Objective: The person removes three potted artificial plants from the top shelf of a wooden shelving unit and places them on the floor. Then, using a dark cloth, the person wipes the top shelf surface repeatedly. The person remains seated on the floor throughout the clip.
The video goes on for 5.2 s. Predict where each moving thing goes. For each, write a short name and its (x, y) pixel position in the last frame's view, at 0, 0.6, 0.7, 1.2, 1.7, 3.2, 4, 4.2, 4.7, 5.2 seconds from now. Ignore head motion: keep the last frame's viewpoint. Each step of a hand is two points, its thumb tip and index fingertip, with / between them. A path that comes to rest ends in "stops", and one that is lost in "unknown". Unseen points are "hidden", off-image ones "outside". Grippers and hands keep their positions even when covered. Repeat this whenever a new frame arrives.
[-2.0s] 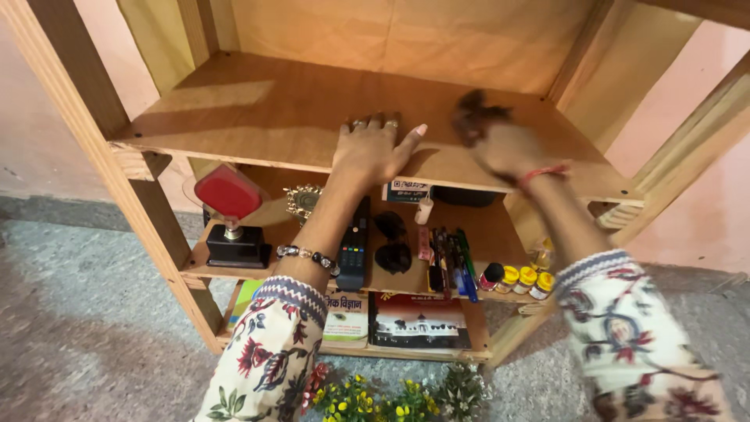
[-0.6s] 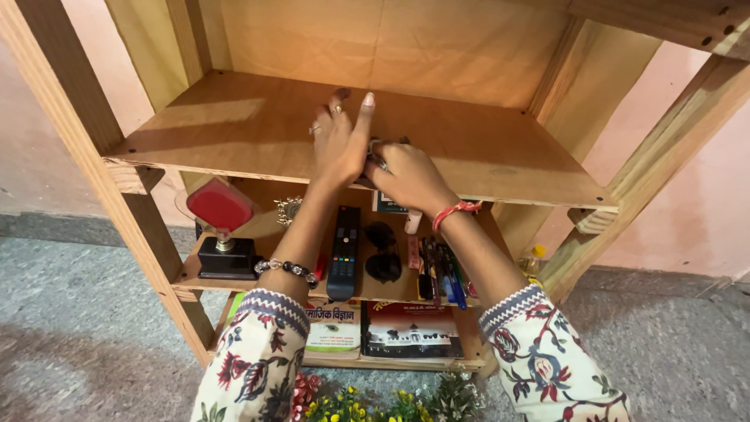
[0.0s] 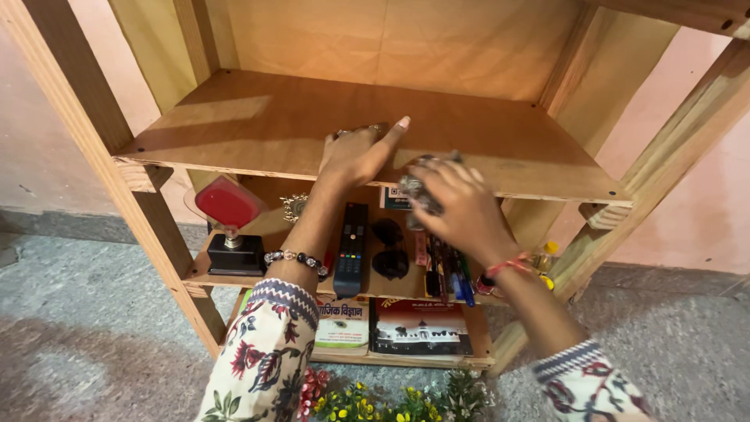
dark patterned cloth: (424, 185) (584, 201) (584, 203) (485, 198) (450, 170) (606, 222) outside outside (623, 4) hidden
left hand: (404, 123)/(386, 136) (407, 130)/(385, 138) (407, 132)/(384, 137) (404, 132)/(381, 136) (399, 125)/(381, 128) (395, 136)/(378, 145) (393, 142)/(378, 138) (395, 140)/(381, 139) stops
right hand: (418, 205)/(417, 170) (574, 209)/(585, 188) (573, 209)/(585, 187) (468, 221)/(473, 186) (453, 182)/(449, 137) (595, 241)/(622, 212) outside outside outside unknown

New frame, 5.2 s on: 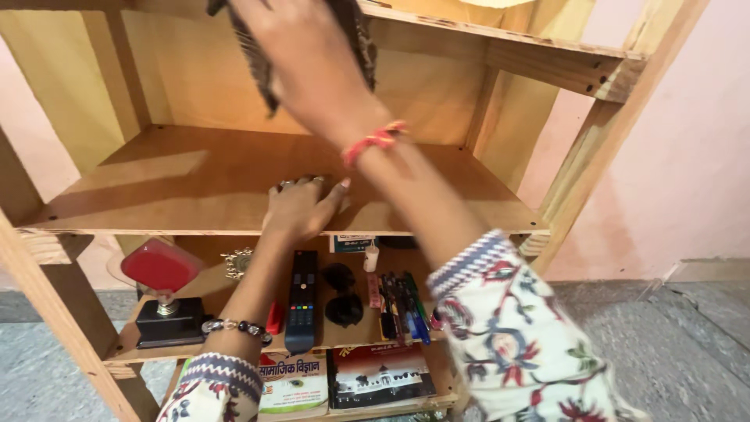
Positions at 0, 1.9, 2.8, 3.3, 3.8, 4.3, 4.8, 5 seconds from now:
dark patterned cloth: hidden hidden hidden (46, 182) (163, 197) (283, 193) (287, 186) (272, 190)

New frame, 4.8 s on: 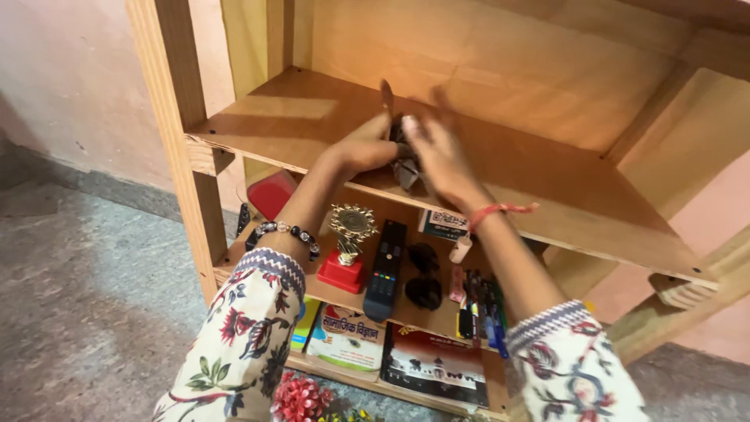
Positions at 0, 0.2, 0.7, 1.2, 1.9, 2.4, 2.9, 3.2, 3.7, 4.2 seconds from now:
dark patterned cloth: (403, 155) (389, 155) (429, 165) (622, 203) (467, 185) (432, 149) (398, 162) (399, 175) (316, 131) (279, 134)
left hand: (406, 147)/(414, 130) (393, 138)/(394, 108) (423, 168)/(395, 93) (405, 149)/(388, 122) (417, 143)/(400, 124) (427, 176)/(415, 148) (393, 141)/(380, 133) (405, 160)/(405, 143) (330, 140)/(313, 123) (282, 136)/(261, 108)
right hand: (414, 120)/(420, 104) (383, 121)/(380, 118) (423, 181)/(427, 165) (614, 212)/(614, 195) (461, 187)/(472, 181) (459, 135)/(444, 127) (423, 147)/(417, 144) (415, 149)/(427, 149) (455, 132)/(448, 143) (454, 131)/(443, 141)

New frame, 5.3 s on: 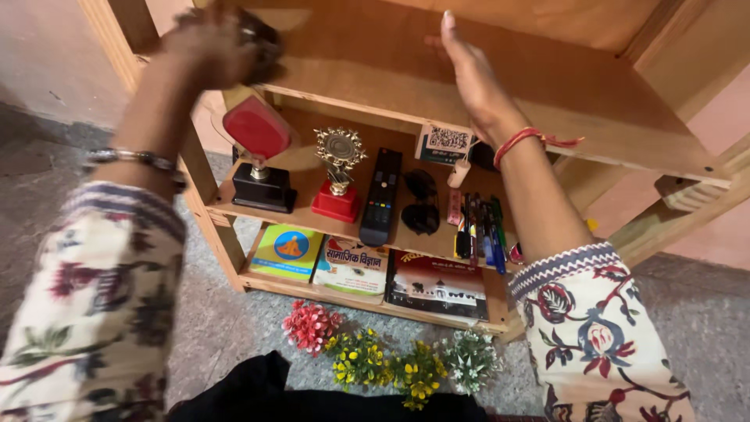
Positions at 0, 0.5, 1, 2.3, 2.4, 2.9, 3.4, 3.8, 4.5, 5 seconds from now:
dark patterned cloth: (252, 47) (344, 63) (409, 63) (611, 114) (569, 116) (458, 103) (522, 19) (496, 85) (483, 88) (465, 66)
left hand: (280, 66)/(248, 20) (373, 46)/(344, 45) (380, 15)/(393, 39) (418, 23)/(405, 48) (426, 23)/(413, 45) (414, 6)/(411, 32) outside/(406, 37) outside/(405, 19) (471, 99)/(458, 52) (447, 70)/(450, 43)
right hand: (450, 22)/(428, 41) (436, 36)/(427, 29) (389, 90)/(412, 27) (584, 98)/(594, 120) (557, 85)/(564, 107) (384, 91)/(397, 81) (491, 0)/(523, 16) (528, 46)/(500, 58) (507, 44)/(490, 65) (466, 97)/(460, 44)

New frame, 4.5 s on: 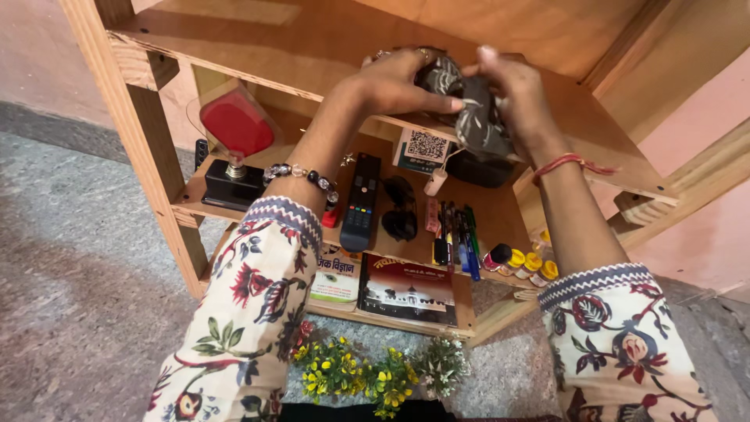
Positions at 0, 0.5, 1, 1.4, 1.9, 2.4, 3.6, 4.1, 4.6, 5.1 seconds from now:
dark patterned cloth: (466, 103) (450, 81) (423, 83) (425, 68) (411, 72) (381, 78) (280, 81) (565, 142) (475, 98) (304, 46)
left hand: (457, 112)/(444, 67) (434, 83)/(437, 58) (427, 58)/(432, 56) (406, 51)/(422, 40) (408, 39)/(402, 60) (346, 31)/outside outside (329, 14)/(301, 21) (333, 6)/(308, 28) outside/(300, 30)
right hand: (491, 64)/(473, 82) (451, 110)/(447, 60) (396, 95)/(426, 39) (446, 65)/outside (395, 89)/(414, 29) (386, 85)/(375, 71) (291, 92)/(289, 69) (572, 148)/(570, 133) (479, 127)/(470, 117) (294, 76)/(295, 68)

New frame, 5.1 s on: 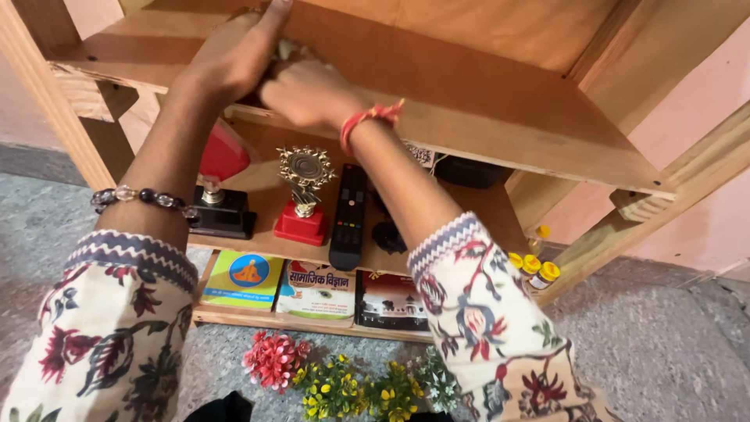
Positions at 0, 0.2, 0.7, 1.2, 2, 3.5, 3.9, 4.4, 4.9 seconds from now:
dark patterned cloth: (281, 59) (308, 48) (539, 101) (551, 108) (281, 76) (478, 148) (310, 109) (219, 78) (76, 60)
left hand: outside/(275, 44) (289, 1)/(275, 11) (284, 4)/outside (289, 1)/outside (287, 5)/(269, 17) outside/(264, 16) outside/(270, 5) outside/(257, 33) (336, 25)/(283, 12)
right hand: (272, 92)/(273, 82) (308, 68)/(303, 53) (524, 104)/(520, 89) (543, 116)/(550, 102) (265, 108)/(265, 99) (474, 179)/(478, 146) (300, 138)/(292, 100) (174, 107)/(156, 61) (94, 118)/(87, 76)

